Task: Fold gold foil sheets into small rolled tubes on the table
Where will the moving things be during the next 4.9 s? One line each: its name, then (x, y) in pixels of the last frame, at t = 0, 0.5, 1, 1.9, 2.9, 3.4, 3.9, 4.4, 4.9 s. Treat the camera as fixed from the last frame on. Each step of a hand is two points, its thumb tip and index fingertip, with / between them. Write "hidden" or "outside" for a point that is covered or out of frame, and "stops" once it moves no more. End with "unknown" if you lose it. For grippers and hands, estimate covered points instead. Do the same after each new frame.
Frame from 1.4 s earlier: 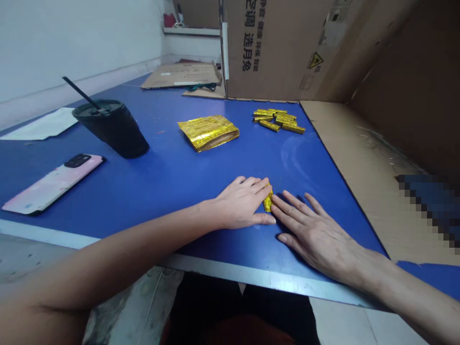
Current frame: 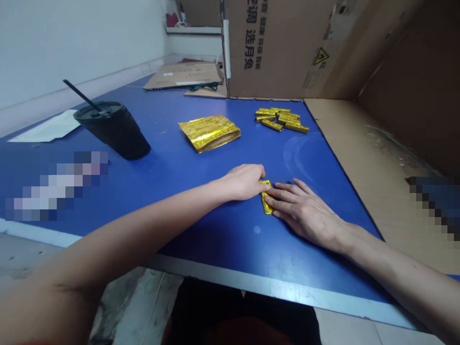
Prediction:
folded gold foil strip: (266, 197) (265, 197) (284, 183) (280, 184) (259, 180) stops
left hand: (267, 187)/(263, 181) (261, 183)/(262, 180) (273, 172)/(277, 167) (278, 170)/(272, 182) (260, 172)/(254, 166) (261, 186)/(265, 180) (263, 186)/(264, 176) stops
right hand: (275, 210)/(262, 202) (277, 211)/(261, 202) (281, 200)/(282, 199) (283, 199)/(285, 210) (264, 223)/(261, 189) (265, 224)/(262, 191) (264, 222)/(262, 191) (265, 221)/(261, 191) (266, 217)/(261, 190)

